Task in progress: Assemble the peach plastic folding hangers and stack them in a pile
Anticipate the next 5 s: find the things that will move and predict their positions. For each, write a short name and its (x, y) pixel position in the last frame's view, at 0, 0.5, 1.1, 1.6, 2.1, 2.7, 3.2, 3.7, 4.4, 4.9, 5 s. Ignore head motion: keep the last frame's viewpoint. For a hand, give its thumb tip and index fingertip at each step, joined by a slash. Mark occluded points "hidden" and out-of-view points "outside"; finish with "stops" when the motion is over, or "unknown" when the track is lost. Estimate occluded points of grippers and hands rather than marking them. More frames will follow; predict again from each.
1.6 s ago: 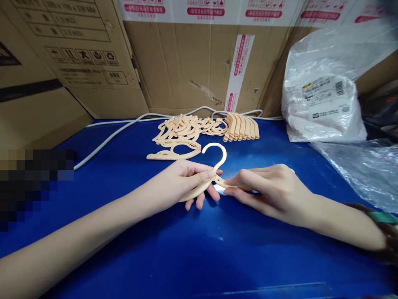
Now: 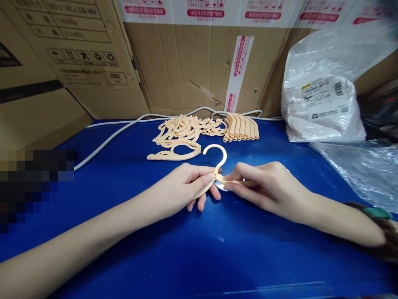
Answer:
peach plastic folding hanger: (216, 174) (216, 175) (214, 174) (212, 168) (221, 171) (236, 169) (239, 167) (238, 167) (235, 160) (241, 158) (243, 155)
left hand: (221, 177)/(222, 194) (220, 176)/(221, 195) (219, 179)/(204, 190) (216, 174)/(199, 184) (218, 183)/(204, 191) (220, 192)/(215, 190) (213, 176)/(207, 175) (210, 173)/(212, 173) (194, 137)/(193, 140) (204, 127)/(194, 126) (206, 129)/(196, 126)
right hand: (232, 187)/(228, 186) (231, 187)/(227, 186) (229, 180)/(232, 173) (233, 184)/(226, 179) (231, 179)/(220, 167) (233, 161)/(236, 163) (249, 160)/(239, 160) (248, 159)/(235, 153) (229, 182)/(225, 176) (229, 181)/(231, 181) (229, 182)/(231, 181)

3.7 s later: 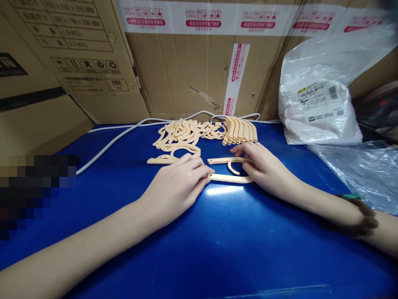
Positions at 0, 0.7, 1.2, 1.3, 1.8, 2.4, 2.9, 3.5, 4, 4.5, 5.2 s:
peach plastic folding hanger: (237, 171) (234, 164) (239, 162) (241, 160) (242, 158) (247, 157) (246, 159) (246, 159) (240, 162) stops
small peach hanger end clip: hidden hidden hidden hidden hidden (206, 106) (202, 170) (206, 167) (209, 174) (211, 173) (206, 179)
left hand: (209, 177)/(211, 177) (193, 143)/(192, 145) (203, 132)/(194, 131) (205, 134)/(195, 131) (197, 136)/(196, 128) (202, 118)/(201, 105) (205, 151)/(208, 155) (192, 176)/(194, 176) (193, 169)/(197, 168) (209, 180)/(195, 168) (224, 182)/(188, 181)
right hand: (246, 163)/(233, 156) (227, 185)/(224, 180) (228, 185)/(230, 185) (228, 186)/(229, 184) (229, 185)/(229, 183) (230, 185)/(228, 181) (230, 184)/(229, 180) (233, 183)/(231, 182) (228, 189)/(222, 183) (227, 186)/(227, 175) (229, 184)/(224, 177)

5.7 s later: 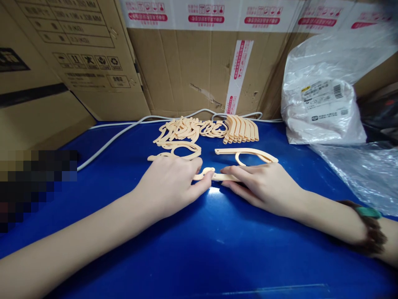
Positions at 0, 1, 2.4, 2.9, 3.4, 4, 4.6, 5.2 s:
small peach hanger end clip: (205, 173) (208, 173) (208, 179) (210, 180) (211, 179) (207, 179) (205, 183) (205, 183)
left hand: (209, 171)/(191, 180) (218, 184)/(199, 185) (213, 181)/(199, 183) (211, 181)/(198, 182) (213, 180)/(197, 180) (213, 183)/(200, 184) (212, 184)/(197, 187) (212, 185)/(197, 188)
right hand: (228, 182)/(224, 177) (229, 180)/(227, 177) (227, 186)/(233, 187) (225, 186)/(232, 188) (225, 185)/(236, 190) (226, 185)/(233, 187) (226, 187)/(224, 184) (226, 187)/(223, 183)

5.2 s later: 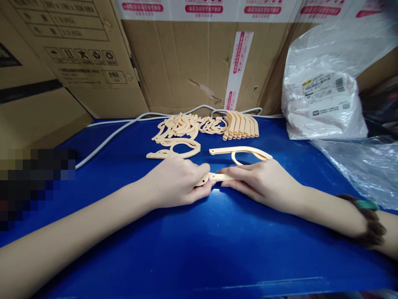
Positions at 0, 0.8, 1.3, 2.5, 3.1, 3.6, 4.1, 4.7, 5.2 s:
peach plastic folding hanger: (239, 159) (238, 158) (238, 158) (243, 169) (242, 174) (243, 176) (238, 173) (241, 173) (241, 173)
small peach hanger end clip: (204, 179) (203, 182) (204, 183) (201, 176) (208, 192) (208, 187) (217, 160) (218, 162) (222, 167)
left hand: (211, 181)/(196, 185) (208, 184)/(193, 189) (208, 185)/(196, 189) (201, 173)/(194, 175) (213, 195)/(205, 191) (207, 184)/(208, 187) (197, 166)/(210, 174) (217, 185)/(208, 173) (218, 182)/(209, 176)
right hand: (226, 184)/(222, 179) (225, 184)/(223, 182) (226, 185)/(221, 179) (252, 146)/(253, 152) (241, 154)/(245, 155) (245, 154)/(243, 153) (243, 155)/(236, 155) (243, 154)/(242, 153) (248, 154)/(240, 150)

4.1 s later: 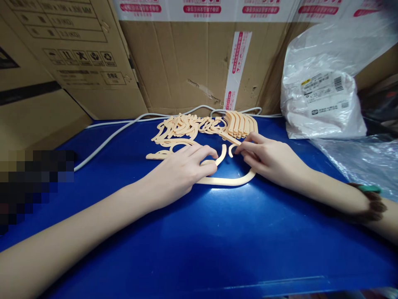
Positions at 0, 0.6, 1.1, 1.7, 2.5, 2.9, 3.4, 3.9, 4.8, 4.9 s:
peach plastic folding hanger: (238, 173) (240, 173) (241, 173) (238, 169) (232, 175) (229, 177) (226, 191) (212, 193) (209, 186) (210, 186)
small peach hanger end clip: (217, 160) (217, 162) (222, 167) (226, 172) (222, 174) (220, 174) (218, 171) (217, 168) (224, 166) (225, 167)
left hand: (197, 166)/(210, 174) (217, 185)/(208, 173) (217, 183)/(209, 176) (215, 175)/(212, 173) (212, 173)/(214, 167) (211, 173)/(213, 169) (210, 165)/(207, 162) (211, 168)/(216, 168) (216, 167)/(217, 170) (216, 161)/(216, 163)
right hand: (243, 154)/(236, 155) (243, 154)/(241, 153) (247, 154)/(240, 150) (244, 156)/(235, 154) (236, 170)/(234, 170) (235, 173)/(233, 173) (237, 206)/(234, 185) (231, 197)/(230, 193) (234, 199)/(238, 194) (234, 199)/(237, 194)

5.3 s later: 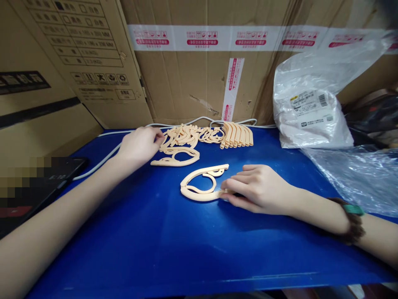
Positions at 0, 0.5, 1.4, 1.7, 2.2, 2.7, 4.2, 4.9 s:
peach plastic folding hanger: (200, 184) (200, 185) (220, 183) (222, 186) (220, 188) (221, 184) (224, 181) (220, 181)
small peach hanger end clip: (215, 174) (215, 173) (218, 170) (219, 170) (222, 169) (216, 162) stops
small peach hanger end clip: (162, 141) (161, 140) (225, 158) (232, 154) (238, 158) (231, 168) (234, 175) (234, 175)
left hand: (165, 138)/(163, 140) (162, 144)/(156, 148) (218, 181)/(208, 192) (232, 195)/(221, 192) (225, 199)/(223, 189) (224, 190)/(218, 191) (221, 188)/(222, 190) (221, 187)/(216, 190)
right hand: (223, 196)/(227, 193) (224, 194)/(227, 193) (231, 183)/(218, 160) (230, 175)/(227, 171) (246, 168)/(234, 150) (235, 171)/(236, 178) (237, 183)/(235, 184) (234, 182)/(240, 191)

